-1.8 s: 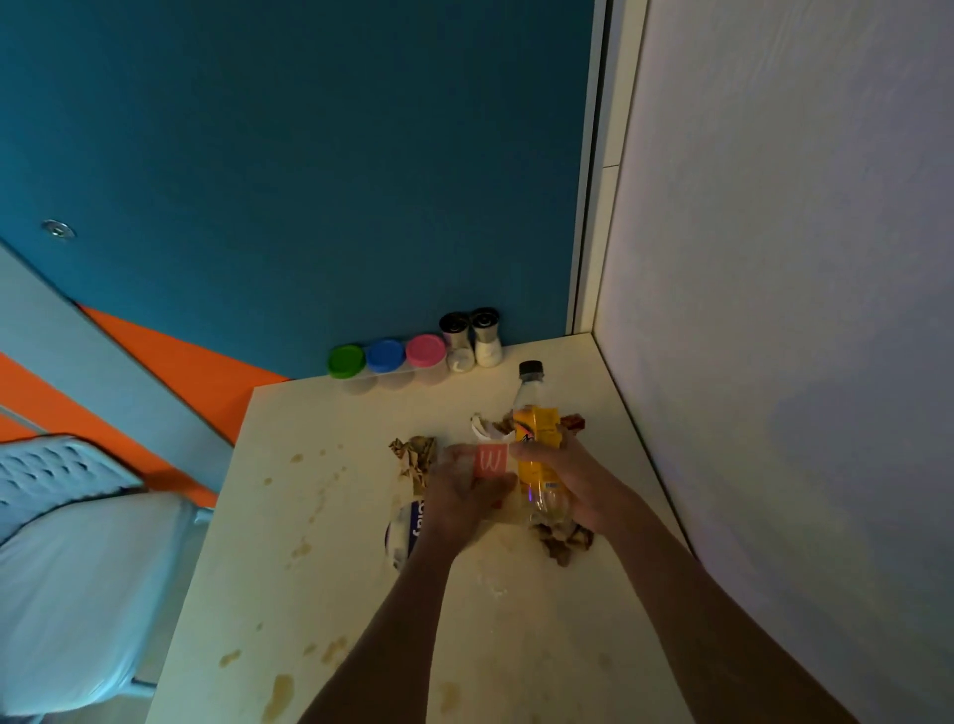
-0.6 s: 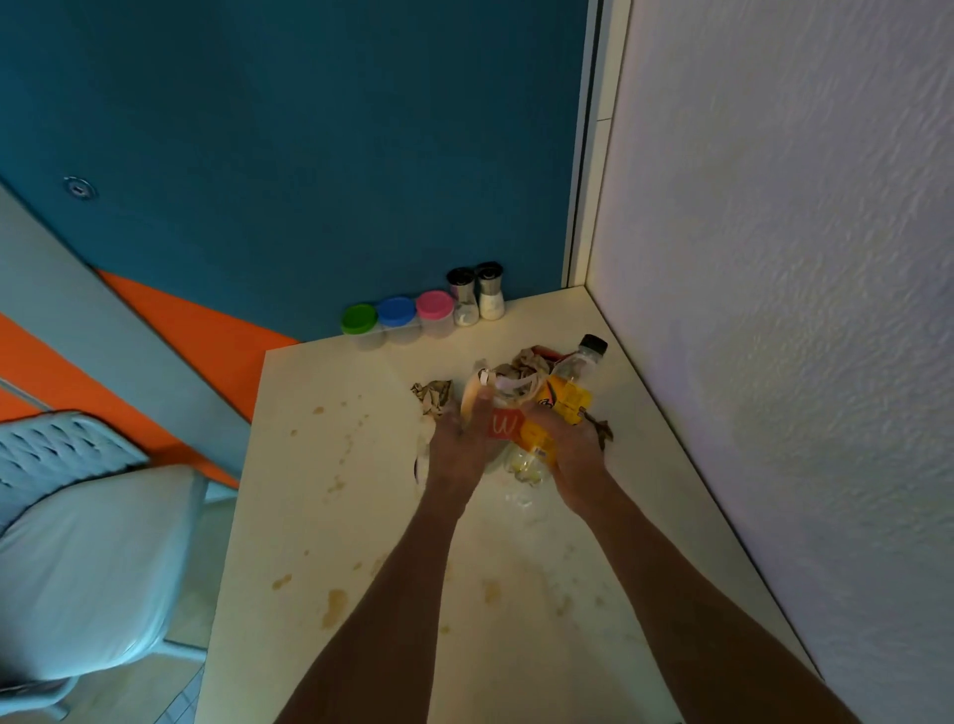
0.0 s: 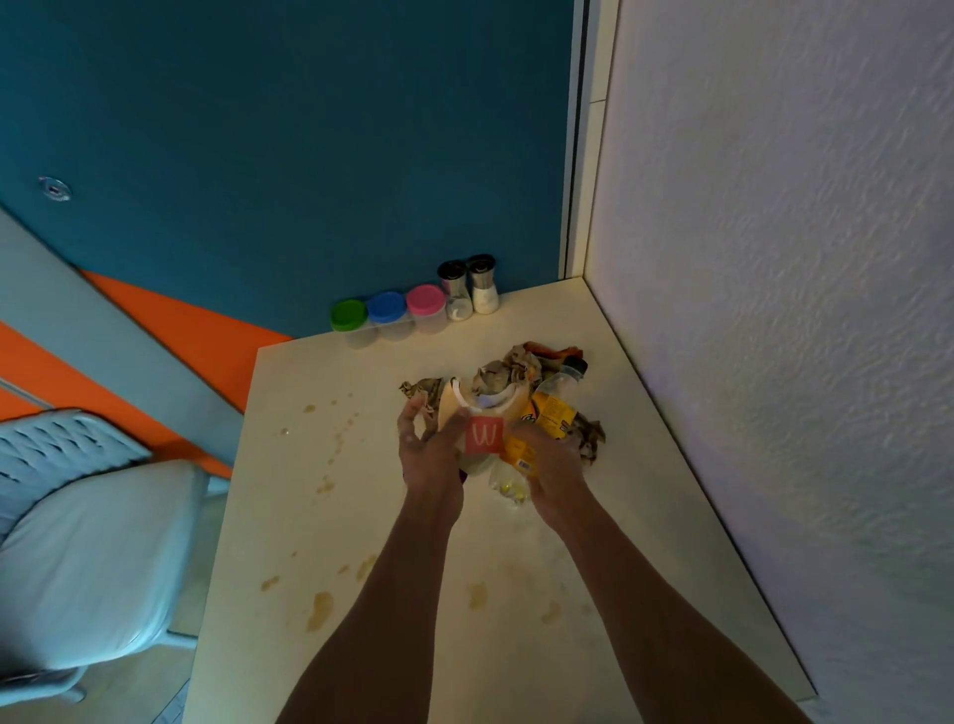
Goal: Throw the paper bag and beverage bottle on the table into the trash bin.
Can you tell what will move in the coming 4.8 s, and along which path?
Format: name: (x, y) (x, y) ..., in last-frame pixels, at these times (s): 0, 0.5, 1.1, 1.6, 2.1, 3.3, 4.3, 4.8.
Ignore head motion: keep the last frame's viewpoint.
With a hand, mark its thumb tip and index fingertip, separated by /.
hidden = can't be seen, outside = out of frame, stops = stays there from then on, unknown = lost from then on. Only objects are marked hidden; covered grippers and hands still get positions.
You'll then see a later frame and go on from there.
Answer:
brown paper bag with red logo: (483, 421) (506, 447) (486, 525) (344, 574) (356, 533) (278, 529) (19, 609) (85, 556)
plastic bottle with orange label: (540, 425) (555, 415) (501, 460) (443, 517) (436, 504) (333, 491) (96, 557) (155, 522)
flat brown paper wrapper: hidden hidden (502, 428) (502, 428) (502, 428) hidden (150, 615) (186, 584)
left hand: (468, 415)/(434, 398) (513, 470)/(501, 428) (492, 528)/(482, 513) (344, 594)/(333, 588) (356, 553)/(343, 538) (282, 548)/(272, 535) (29, 621)/(22, 617) (87, 562)/(79, 563)
right hand: (504, 427)/(514, 415) (525, 439)/(535, 417) (489, 504)/(484, 472) (418, 553)/(438, 530) (419, 540)/(448, 495) (323, 525)/(349, 481) (58, 588)/(101, 556) (108, 533)/(166, 521)

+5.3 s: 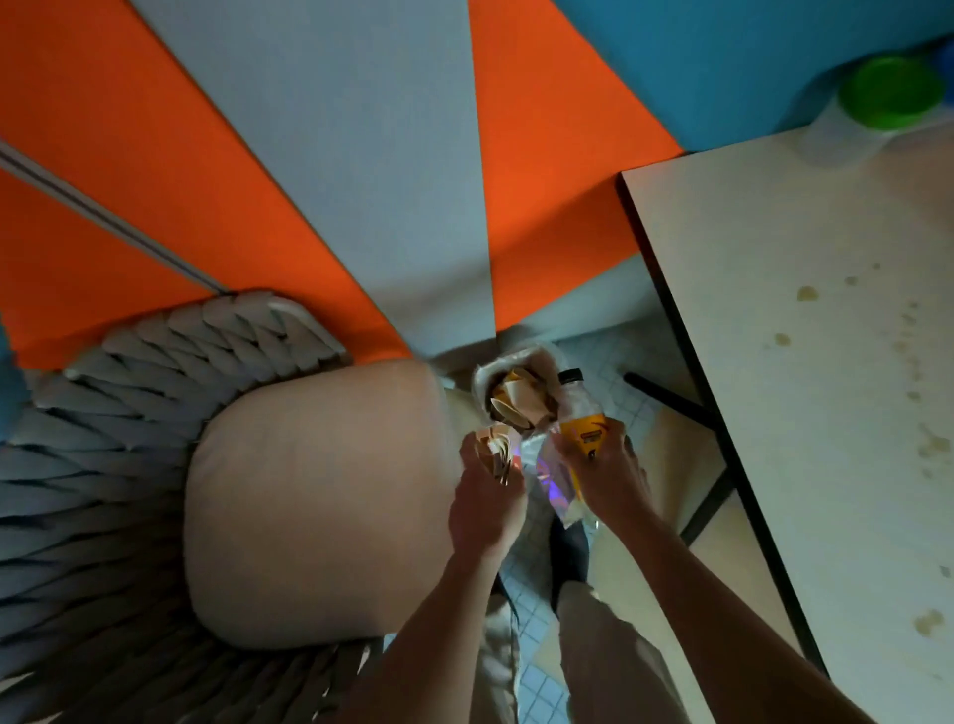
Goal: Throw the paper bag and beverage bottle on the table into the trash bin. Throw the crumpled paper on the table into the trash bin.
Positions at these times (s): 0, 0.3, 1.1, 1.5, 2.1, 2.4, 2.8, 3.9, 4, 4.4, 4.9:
brown paper bag with red logo: (498, 449) (500, 412) (508, 391) (507, 391) (508, 374) (508, 400) (508, 400) (508, 400) (508, 400) (508, 400) hidden
plastic bottle with orange label: (583, 434) (553, 396) (534, 401) (523, 386) (528, 398) (535, 399) (535, 399) (535, 399) (535, 399) hidden hidden
flat brown paper wrapper: (559, 485) (533, 437) hidden hidden hidden hidden hidden hidden hidden hidden hidden
left hand: (515, 459)/(477, 433) (508, 409)/(484, 392) (515, 394)/(495, 392) (505, 391)/(502, 390) (511, 374)/(486, 369) (498, 410)/(489, 397) (472, 435)/(461, 405) outside outside outside outside
right hand: (557, 431)/(595, 428) (530, 390)/(563, 386) (529, 388)/(539, 374) (521, 377)/(523, 372) (527, 369)/(529, 364) (536, 382)/(533, 382) (532, 416)/(529, 397) outside outside outside outside

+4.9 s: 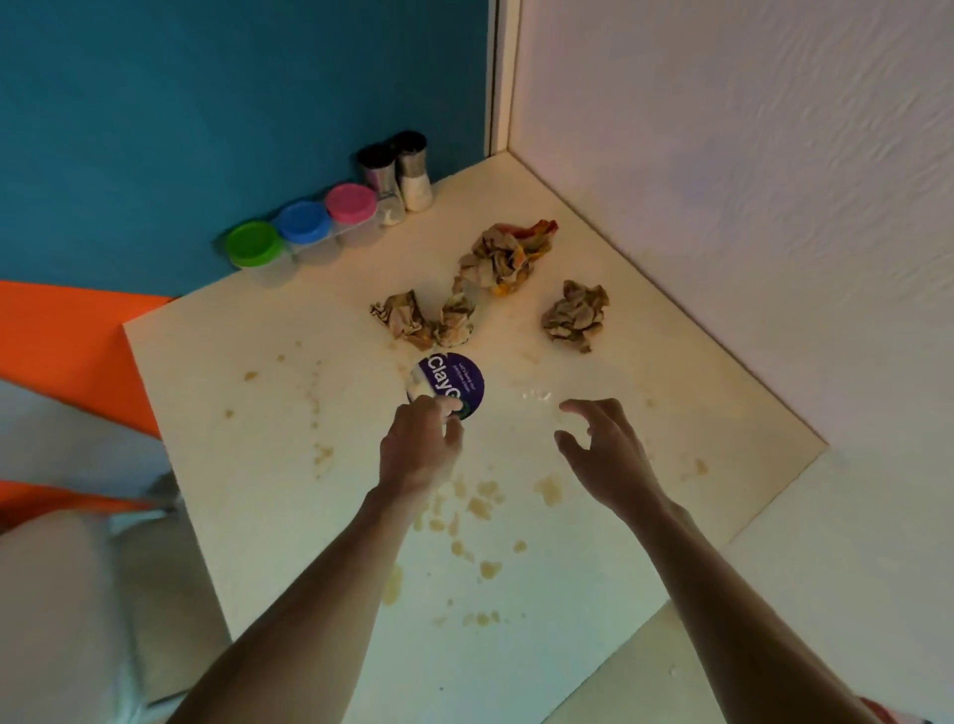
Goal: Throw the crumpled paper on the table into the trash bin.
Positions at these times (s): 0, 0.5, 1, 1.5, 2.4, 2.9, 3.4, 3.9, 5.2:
twisted crumpled printed paper: (426, 321) (426, 321) (436, 329) (445, 330) (482, 322) (490, 330) (489, 381) (411, 628) (15, 679)
small crumpled brown paper ball: (575, 313) (575, 313) (563, 308) (569, 266) (496, 273) (521, 262) (550, 325) (474, 550) (66, 613)
large crumpled brown and red paper: (504, 255) (504, 255) (504, 255) (504, 255) (510, 256) (545, 273) (578, 349) (513, 578) (96, 654)
left hand: (456, 416)/(459, 400) (432, 345)/(415, 290) (442, 347)/(413, 303) (440, 352)/(421, 312) (502, 324)/(465, 302) (504, 333)/(480, 326) (530, 389)/(488, 388) (460, 648)/(418, 644) (37, 677)/(34, 680)
right hand: (559, 432)/(562, 402) (554, 349)/(569, 298) (554, 338)/(549, 293) (552, 281)/(556, 268) (490, 285)/(473, 236) (521, 281)/(511, 253) (550, 355)/(532, 308) (477, 587)/(447, 519) (70, 652)/(71, 572)

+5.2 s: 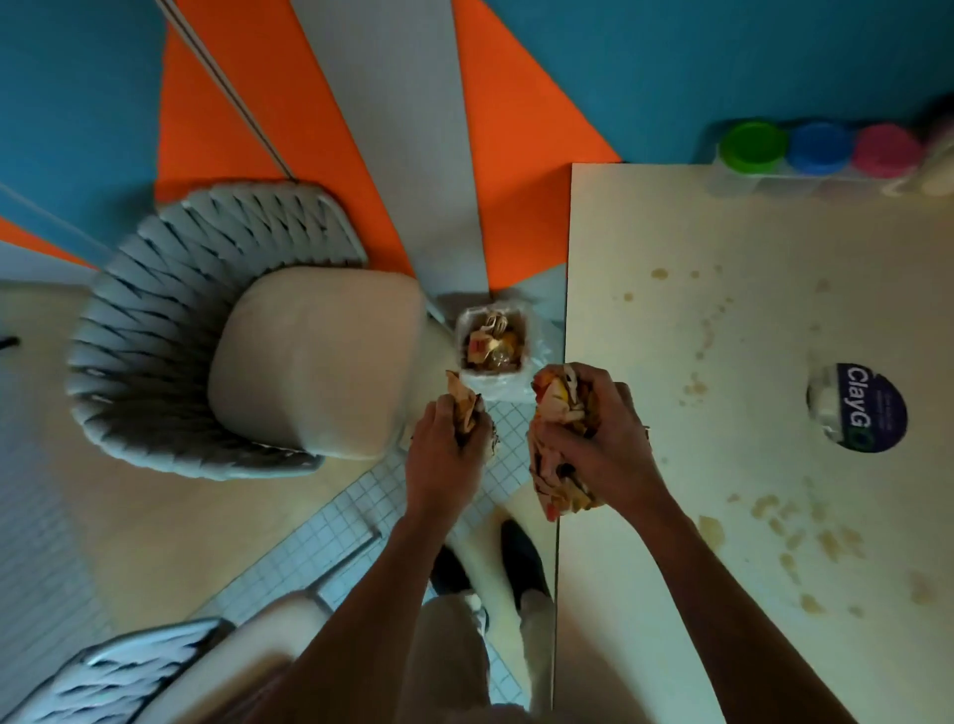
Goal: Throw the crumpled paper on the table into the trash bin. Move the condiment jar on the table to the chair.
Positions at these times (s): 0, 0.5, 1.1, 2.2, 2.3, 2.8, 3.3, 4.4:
twisted crumpled printed paper: (464, 406) (401, 345) (435, 329) (491, 329) (494, 329) (481, 322) (467, 316) hidden
small crumpled brown paper ball: (562, 400) (453, 361) (494, 331) hidden hidden hidden hidden hidden
large crumpled brown and red paper: (563, 443) (446, 395) (485, 349) (504, 339) (505, 339) (501, 336) (491, 319) (491, 319)
left hand: (485, 418)/(471, 415) (420, 364)/(408, 364) (454, 337)/(443, 337) (497, 338)/(484, 327) (496, 339)/(487, 325) (487, 346)/(486, 324) (466, 350)/(470, 333) (521, 358)/(535, 328)
right hand: (543, 427)/(565, 369) (426, 379)/(457, 343) (478, 340)/(497, 324) (503, 340)/(508, 322) (501, 340)/(507, 323) (501, 324)/(510, 318) (494, 321)/(512, 319) (577, 370)/(597, 344)

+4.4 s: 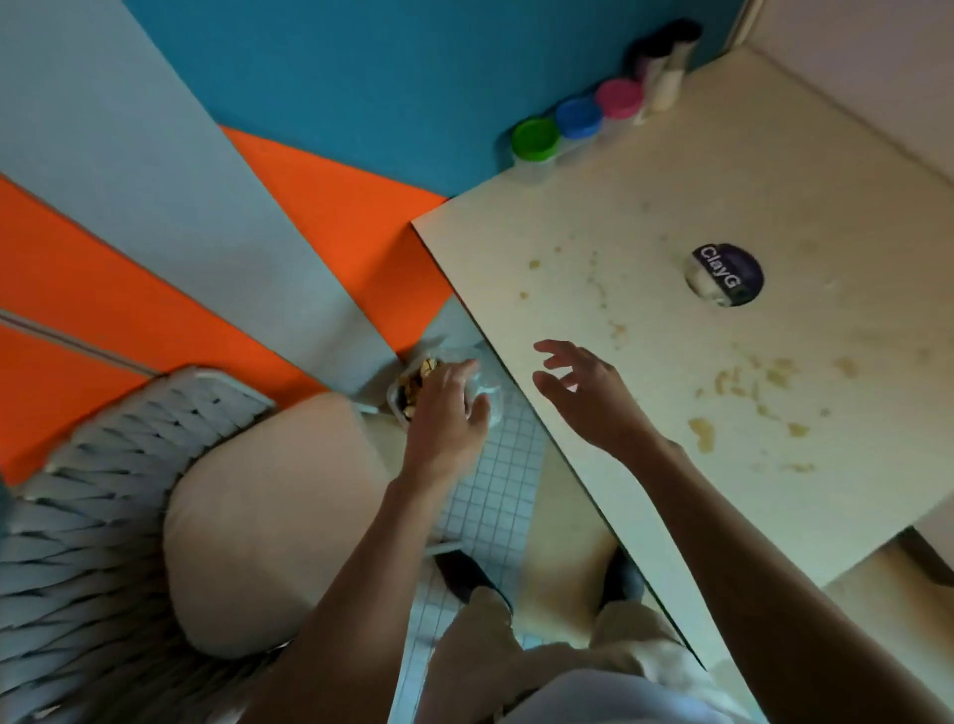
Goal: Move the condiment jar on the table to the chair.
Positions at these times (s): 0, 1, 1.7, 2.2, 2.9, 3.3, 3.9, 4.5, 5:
condiment jar set with green, blue and pink lids: (578, 125) (578, 125) (576, 130) (573, 134) (578, 316) (491, 471) (279, 500) (219, 470) (219, 473)
left hand: (485, 394)/(478, 364) (647, 164)/(628, 124) (551, 147)/(519, 130) (545, 147)/(512, 131) (536, 354)/(483, 335) (450, 534)/(391, 516) (244, 540)/(207, 539) (195, 501)/(164, 501) (202, 511)/(170, 506)
right hand: (537, 375)/(536, 345) (711, 137)/(705, 118) (629, 99)/(642, 84) (644, 104)/(649, 89) (684, 276)/(671, 255) (582, 416)/(563, 403) (342, 460)/(329, 442) (271, 444)/(272, 422) (270, 454)/(279, 424)

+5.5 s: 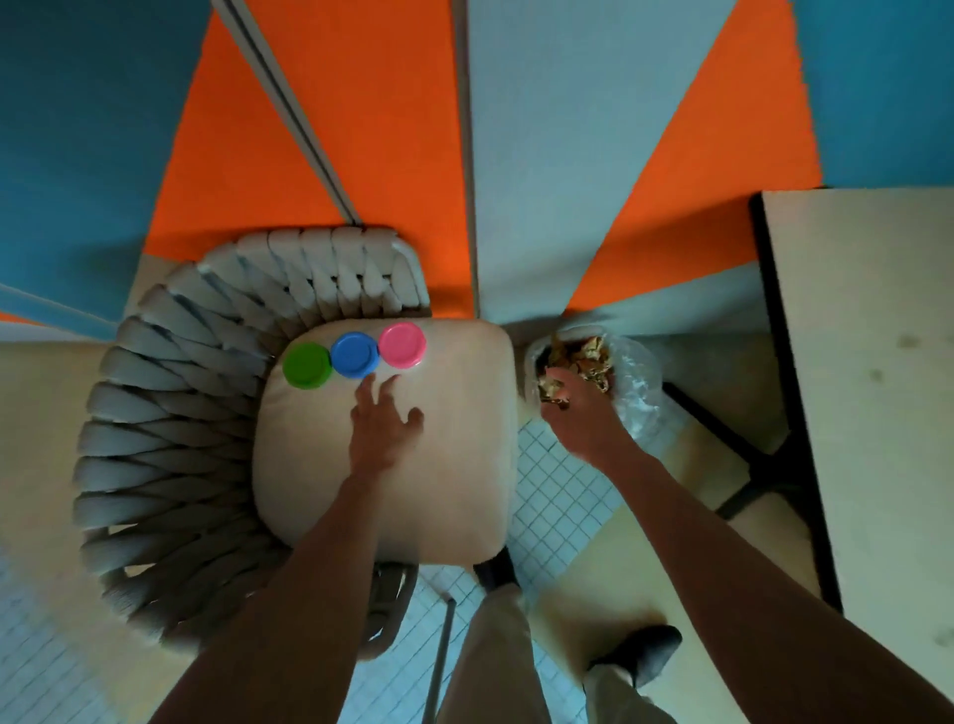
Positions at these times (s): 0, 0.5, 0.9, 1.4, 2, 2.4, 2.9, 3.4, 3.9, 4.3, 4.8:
black-capped steel and glass grinder: outside outside outside outside outside outside outside outside outside (792, 644) (469, 538)
black-capped grinder with white salt: outside outside outside outside outside outside outside outside outside outside (570, 512)
left hand: (415, 413)/(393, 379) (690, 492)/(675, 437) outside outside outside outside outside outside outside outside/(823, 665) (498, 574)/(456, 534)
right hand: (546, 409)/(546, 374) (829, 502)/(825, 454) outside outside outside outside outside outside outside outside (545, 563)/(555, 500)

